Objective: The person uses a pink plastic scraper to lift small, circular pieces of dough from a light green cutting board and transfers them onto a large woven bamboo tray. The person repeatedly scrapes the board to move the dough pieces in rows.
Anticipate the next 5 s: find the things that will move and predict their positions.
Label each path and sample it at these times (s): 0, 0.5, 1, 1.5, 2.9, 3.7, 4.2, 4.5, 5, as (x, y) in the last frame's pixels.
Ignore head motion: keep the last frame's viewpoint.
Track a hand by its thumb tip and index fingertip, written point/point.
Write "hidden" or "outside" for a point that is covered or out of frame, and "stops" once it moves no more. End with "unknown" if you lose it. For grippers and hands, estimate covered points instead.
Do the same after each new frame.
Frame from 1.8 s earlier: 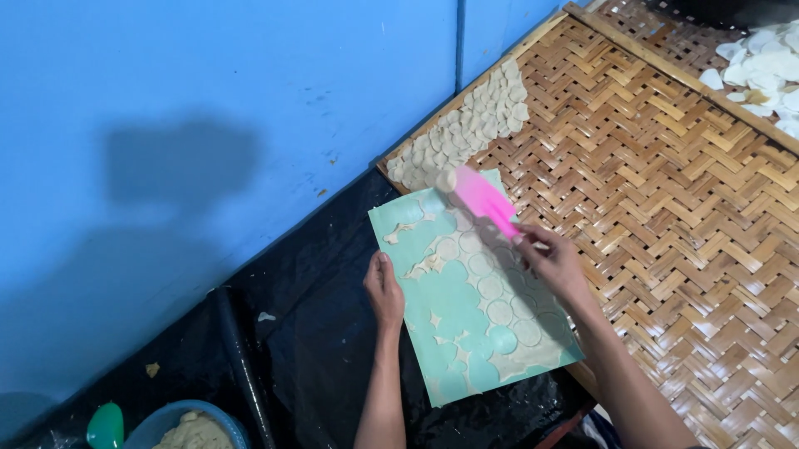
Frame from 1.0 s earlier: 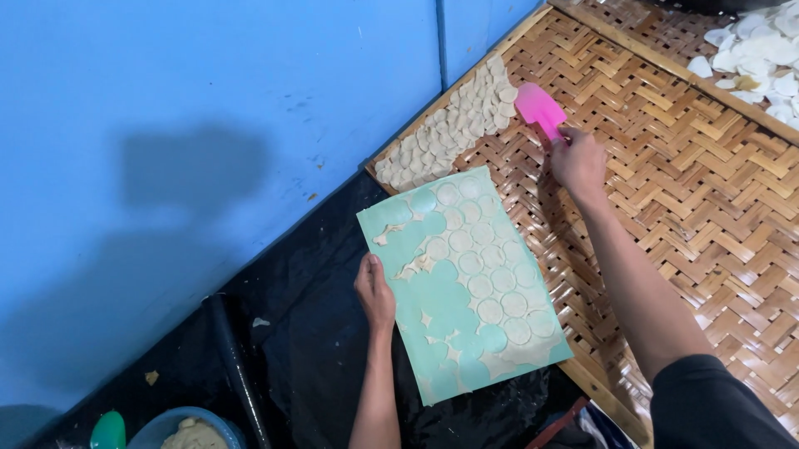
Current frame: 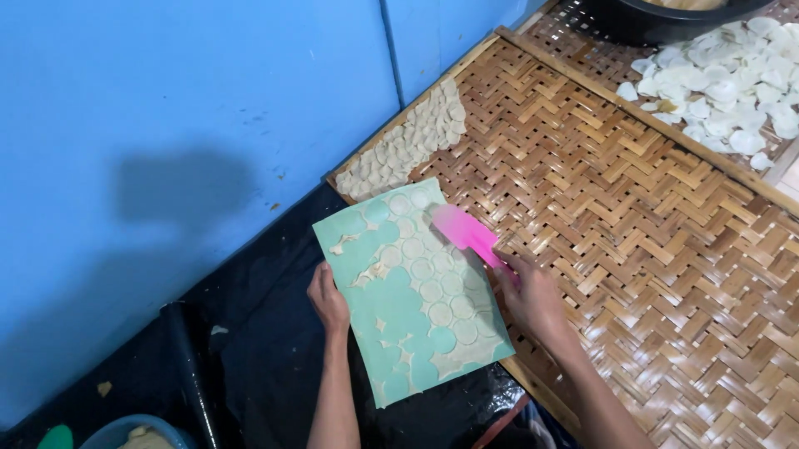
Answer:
pink plastic scraper: (468, 233) (438, 247) (440, 228) (443, 224) (501, 132) (481, 146) (465, 213) (464, 216) (457, 218)
small round dough piece: (421, 198) (421, 198) hidden hidden (477, 110) hidden hidden hidden hidden
right hand: (500, 270)/(498, 254) (469, 286)/(467, 266) (464, 270)/(467, 250) (467, 268)/(469, 245) (514, 167)/(520, 156) (504, 179)/(507, 166) (489, 257)/(492, 240) (488, 257)/(491, 240) (483, 252)/(484, 239)

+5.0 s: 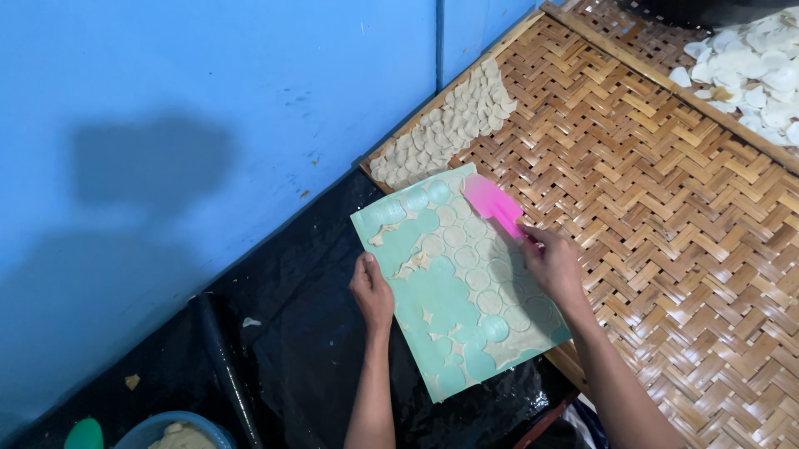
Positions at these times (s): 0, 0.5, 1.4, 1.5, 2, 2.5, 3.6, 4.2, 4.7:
pink plastic scraper: (494, 205) (499, 183) (507, 142) (523, 116) (519, 59) (536, 63) (488, 223) (479, 224) (515, 168)
small round dough piece: (462, 186) (467, 159) (477, 120) (495, 92) (492, 41) (497, 57) hidden hidden hidden
small round dough piece: hidden hidden hidden hidden (447, 211) (447, 211) (447, 211) (444, 212) (488, 144)
right hand: (522, 240)/(523, 226) (528, 229)/(524, 217) (535, 185)/(528, 181) (549, 156)/(545, 148) (536, 86)/(536, 84) (553, 91)/(552, 81) (520, 260)/(520, 243) (515, 261)/(511, 248) (538, 212)/(537, 200)

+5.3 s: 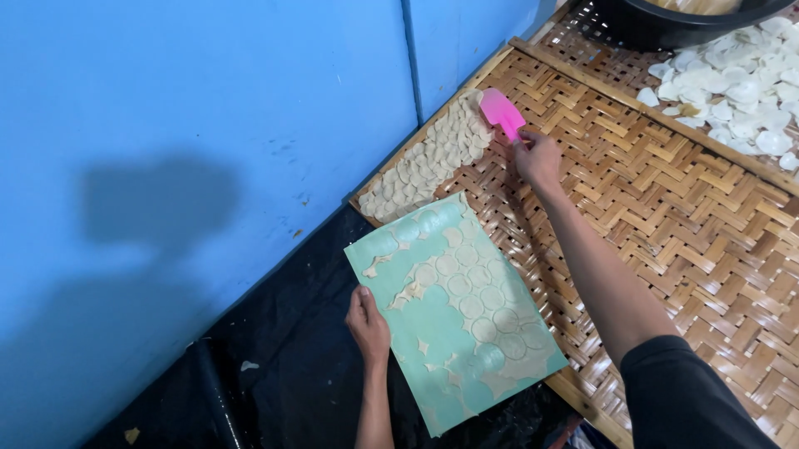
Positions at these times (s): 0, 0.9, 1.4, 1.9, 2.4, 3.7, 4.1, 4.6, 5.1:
pink plastic scraper: (502, 114) (490, 194) (495, 276) (493, 275) (486, 275) (509, 219) (515, 130) (513, 125) (490, 223)
small round dough piece: hidden hidden (447, 266) (447, 266) (448, 267) (475, 198) (489, 111) (485, 115) hidden
right hand: (517, 142)/(521, 133) (518, 236)/(520, 211) (529, 318)/(525, 297) (528, 313)/(528, 297) (521, 310)/(519, 293) (540, 262)/(536, 251) (531, 161)/(534, 150) (525, 152)/(530, 139) (526, 260)/(520, 244)

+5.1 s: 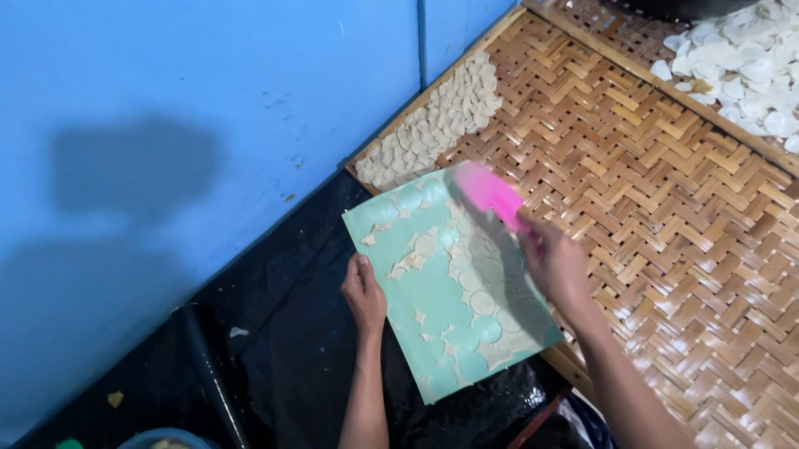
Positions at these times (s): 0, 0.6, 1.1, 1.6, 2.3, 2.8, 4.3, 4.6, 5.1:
pink plastic scraper: (491, 195) (467, 249) (474, 244) (462, 249) (512, 181) (524, 105) (511, 214) (506, 210) (504, 196)
small round dough piece: (424, 246) (424, 246) (424, 246) (427, 241) (481, 162) (499, 86) hidden hidden hidden
small round dough piece: hidden hidden hidden hidden hidden (470, 194) (470, 194) (470, 194) (471, 174)
right hand: (526, 233)/(520, 217) (503, 286)/(500, 268) (512, 280)/(506, 263) (500, 281)/(494, 265) (537, 224)/(537, 209) (538, 137)/(541, 124) (535, 251)/(537, 233) (532, 245)/(531, 229) (533, 236)/(528, 228)

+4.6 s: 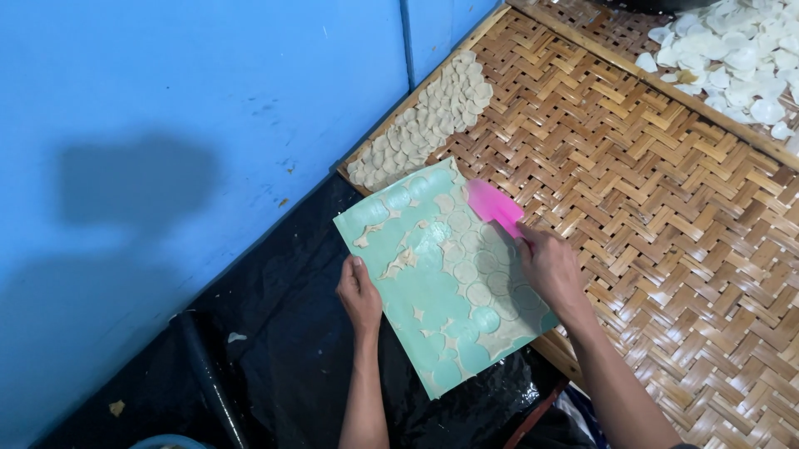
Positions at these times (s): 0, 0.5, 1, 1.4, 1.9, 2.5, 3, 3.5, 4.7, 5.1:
pink plastic scraper: (496, 207) (493, 193) (513, 78) (498, 62) (512, 55) (495, 213) (484, 214) (478, 193) (510, 68) (504, 127)
small round dough piece: (459, 193) (460, 173) (488, 62) (473, 47) (480, 48) hidden hidden hidden hidden hidden
small round dough piece: hidden hidden hidden hidden (451, 201) (451, 201) (448, 203) (445, 176) (483, 56) hidden
right hand: (523, 240)/(521, 224) (523, 232)/(518, 224) (529, 112)/(531, 98) (510, 89)/(512, 79) (528, 95)/(533, 75) (527, 246)/(525, 231) (518, 246)/(514, 233) (508, 233)/(504, 218) (522, 102)/(526, 80) (535, 164)/(529, 148)

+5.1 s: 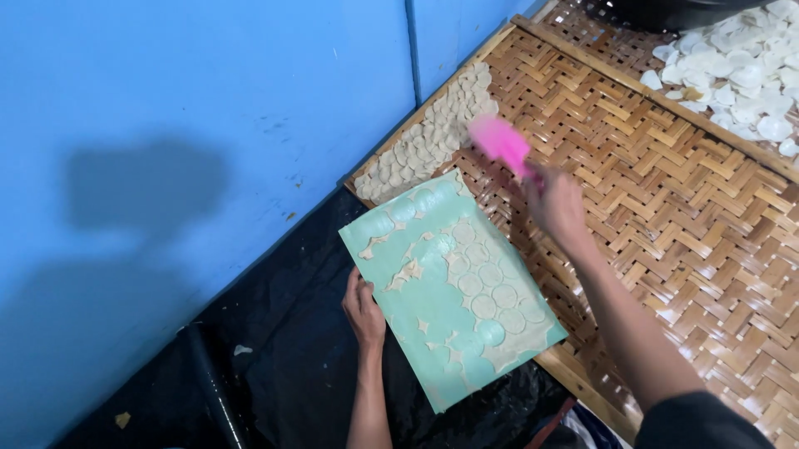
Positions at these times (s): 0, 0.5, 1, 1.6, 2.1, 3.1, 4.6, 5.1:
pink plastic scraper: (503, 143) (509, 244) (499, 244) (489, 233) (521, 113) (510, 138) (507, 236) (505, 221)
small round dough piece: (464, 233) (464, 233) (463, 232) (458, 215) (496, 97) hidden hidden hidden
small round dough piece: hidden hidden hidden hidden hidden hidden (471, 220) (473, 197)
right hand: (535, 181)/(528, 164) (539, 281)/(541, 265) (532, 278)/(531, 262) (524, 273)/(520, 261) (536, 145)/(539, 130) (534, 176)/(533, 159) (541, 273)/(537, 259) (542, 264)/(533, 254)

